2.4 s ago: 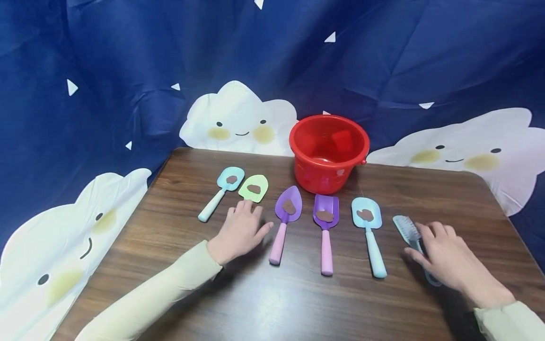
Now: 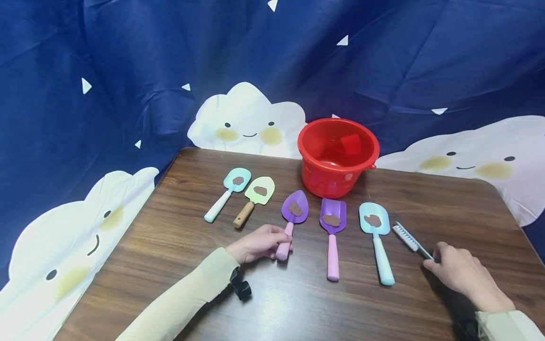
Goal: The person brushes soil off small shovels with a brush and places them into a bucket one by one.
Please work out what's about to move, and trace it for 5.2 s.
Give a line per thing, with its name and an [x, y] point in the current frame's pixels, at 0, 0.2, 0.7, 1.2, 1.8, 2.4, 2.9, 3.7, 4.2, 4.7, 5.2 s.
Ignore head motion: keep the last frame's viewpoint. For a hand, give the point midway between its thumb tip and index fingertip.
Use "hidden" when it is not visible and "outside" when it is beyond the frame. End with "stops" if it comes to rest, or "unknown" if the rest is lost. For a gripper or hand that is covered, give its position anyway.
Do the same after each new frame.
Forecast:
purple pointed shovel with pink handle: [291, 221] [292, 220] [290, 219] [291, 223] [290, 226] [289, 228] [288, 230] [286, 228] stops
light blue brush: [418, 247] [418, 245] [415, 231] [381, 213] [322, 219] [311, 220] [309, 218] [310, 211] [310, 210] [309, 208] [314, 208]
left hand: [298, 240] [299, 239] [297, 237] [298, 242] [301, 249] [302, 253] [301, 256] [299, 256] stops
right hand: [436, 260] [437, 253] [431, 237] [395, 221] [332, 224] [322, 223] [319, 221] [319, 216] [319, 215] [319, 213] [323, 212]

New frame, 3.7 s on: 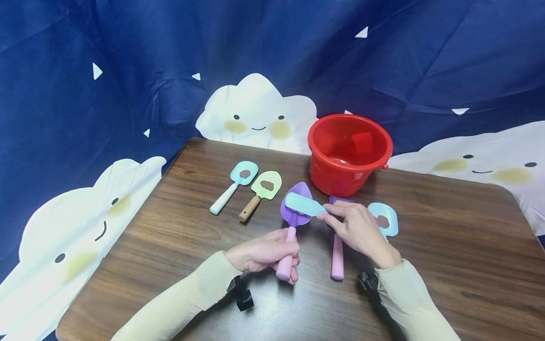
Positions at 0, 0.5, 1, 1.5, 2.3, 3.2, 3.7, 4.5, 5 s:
purple pointed shovel with pink handle: [293, 225] [293, 227] [292, 227] [290, 227] [290, 223] [291, 228] [292, 237] [287, 230] [289, 228]
light blue brush: [318, 209] [318, 208] [317, 206] [323, 206] [321, 208] [319, 219] [325, 201] [318, 215] [314, 221]
right hand: [326, 214] [326, 214] [326, 212] [331, 211] [331, 216] [330, 223] [335, 212] [329, 224] [323, 229]

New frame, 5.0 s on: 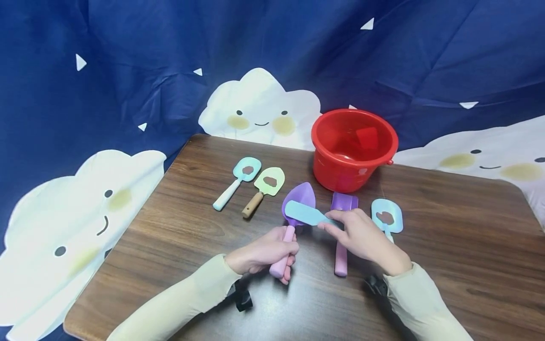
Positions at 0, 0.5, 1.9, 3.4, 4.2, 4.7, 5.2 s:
light blue brush: [318, 218] [329, 200] [319, 216] [327, 209] [316, 216] [331, 198] [314, 217]
right hand: [327, 226] [337, 210] [329, 219] [341, 219] [325, 220] [341, 209] [325, 220]

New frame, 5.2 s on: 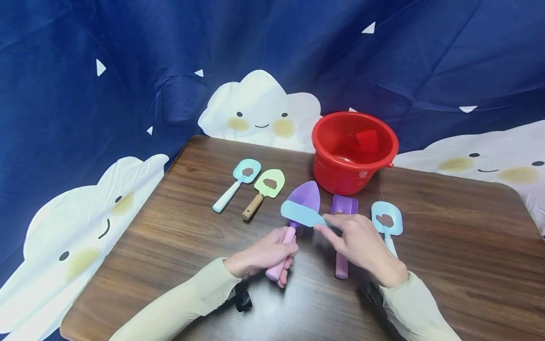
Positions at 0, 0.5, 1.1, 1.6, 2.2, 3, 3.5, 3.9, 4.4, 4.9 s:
light blue brush: [315, 220] [327, 206] [324, 208] [319, 219] [338, 195] [332, 217] [342, 200] [325, 225] [344, 200] [320, 225]
right hand: [325, 223] [337, 215] [336, 223] [327, 225] [348, 208] [344, 223] [351, 208] [336, 228] [353, 209] [330, 229]

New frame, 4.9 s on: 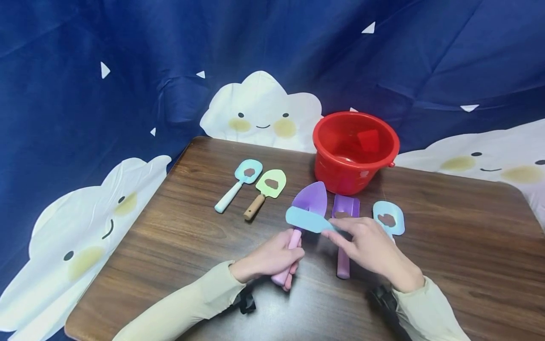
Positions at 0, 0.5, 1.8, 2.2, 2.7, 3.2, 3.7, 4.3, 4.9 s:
light blue brush: [321, 224] [343, 201] [349, 205] [347, 195] [325, 218] [347, 197] [327, 220] [353, 197] [358, 193]
left hand: [308, 254] [308, 258] [309, 256] [308, 256] [309, 254] [309, 257] [306, 253] [305, 254] [297, 237]
right hand: [332, 229] [353, 209] [362, 211] [356, 203] [334, 222] [357, 206] [336, 224] [362, 209] [368, 201]

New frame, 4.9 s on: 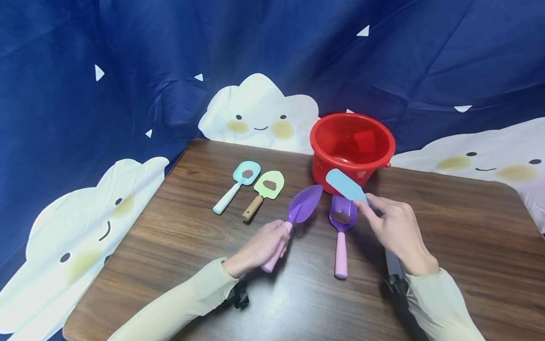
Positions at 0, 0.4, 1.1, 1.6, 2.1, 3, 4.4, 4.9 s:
light blue brush: [355, 193] [357, 191] [319, 225] [320, 208] [324, 196] [314, 221] [321, 206] [327, 199]
left hand: [295, 237] [297, 233] [302, 243] [299, 251] [298, 250] [296, 252] [301, 253] [299, 248]
right hand: [365, 200] [368, 198] [331, 231] [330, 218] [332, 206] [326, 224] [330, 212] [336, 207]

